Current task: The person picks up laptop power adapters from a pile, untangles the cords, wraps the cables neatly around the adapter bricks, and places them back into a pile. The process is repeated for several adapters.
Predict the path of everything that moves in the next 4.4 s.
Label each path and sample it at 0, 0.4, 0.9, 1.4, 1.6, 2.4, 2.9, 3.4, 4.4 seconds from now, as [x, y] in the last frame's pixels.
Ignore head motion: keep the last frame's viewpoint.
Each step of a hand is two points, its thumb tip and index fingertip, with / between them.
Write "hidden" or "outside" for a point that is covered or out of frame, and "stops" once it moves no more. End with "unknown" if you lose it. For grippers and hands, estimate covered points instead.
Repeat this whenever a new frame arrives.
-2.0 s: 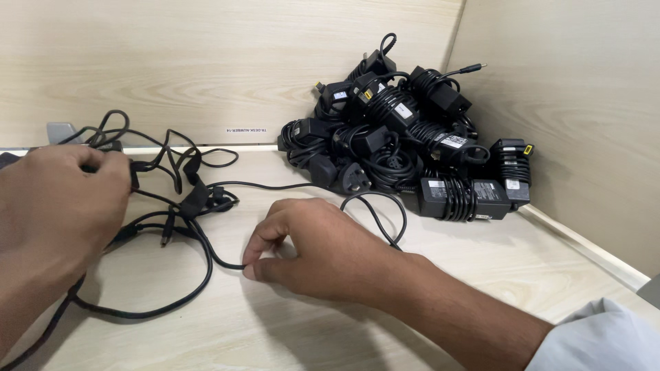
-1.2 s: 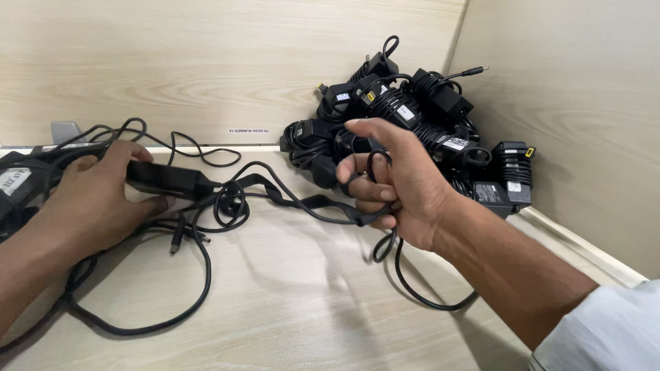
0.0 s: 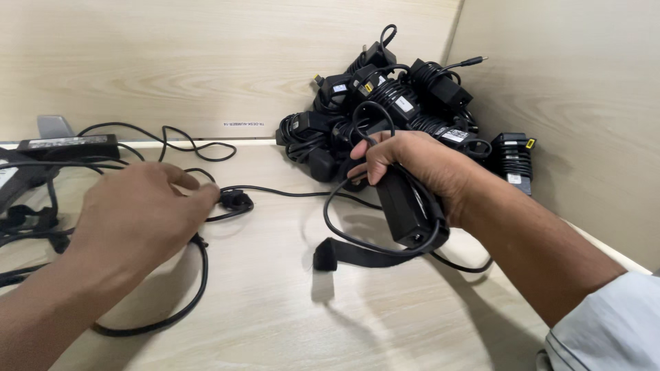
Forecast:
black laptop power adapter with white label strip, cord and strap: [402, 202] [363, 227] [433, 172] [376, 261] [390, 257] [339, 213] [287, 191] [264, 220] [223, 197]
left hand: [208, 202]/[185, 210] [256, 170]/[260, 160] [243, 219]/[240, 213] [287, 140]/[302, 146] [315, 206]/[291, 157] [320, 188]/[330, 198] [269, 159]/[296, 173] [299, 179]/[280, 212] [209, 120]/[244, 145]
right hand: [375, 177]/[354, 158] [345, 206]/[312, 145] [433, 131]/[429, 136] [312, 210]/[298, 218] [325, 214]/[332, 225] [330, 146]/[331, 148] [323, 118]/[307, 141] [336, 164]/[315, 59] [282, 157]/[268, 159]

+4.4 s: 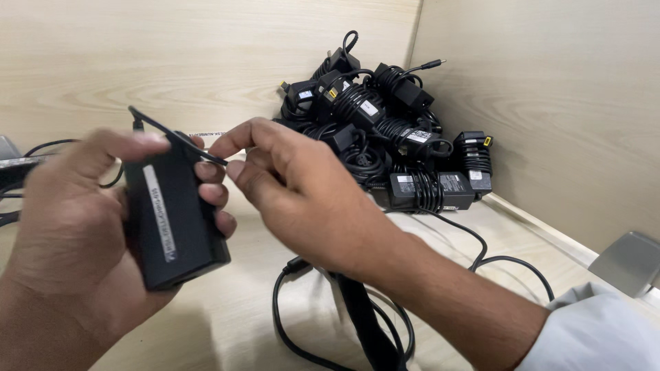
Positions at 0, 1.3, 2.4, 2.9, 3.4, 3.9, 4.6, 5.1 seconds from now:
black laptop power adapter with white label strip, cord and strap: [175, 213] [203, 255] [199, 175] [193, 206] [249, 259] [185, 189] [207, 195] [242, 250]
left hand: [154, 132]/[199, 156] [175, 195]/[196, 244] [147, 170]/[180, 196] [141, 144]/[144, 199] [221, 159]/[227, 223] [148, 172]/[170, 199] [182, 155]/[168, 200] [229, 190]/[215, 242]
right hand: [236, 168]/[223, 170] [236, 282]/[192, 196] [151, 201]/[166, 254] [194, 267]/[218, 285] [231, 198]/[242, 205] [185, 237]/[194, 249] [199, 233]/[184, 272] [232, 216]/[247, 224]

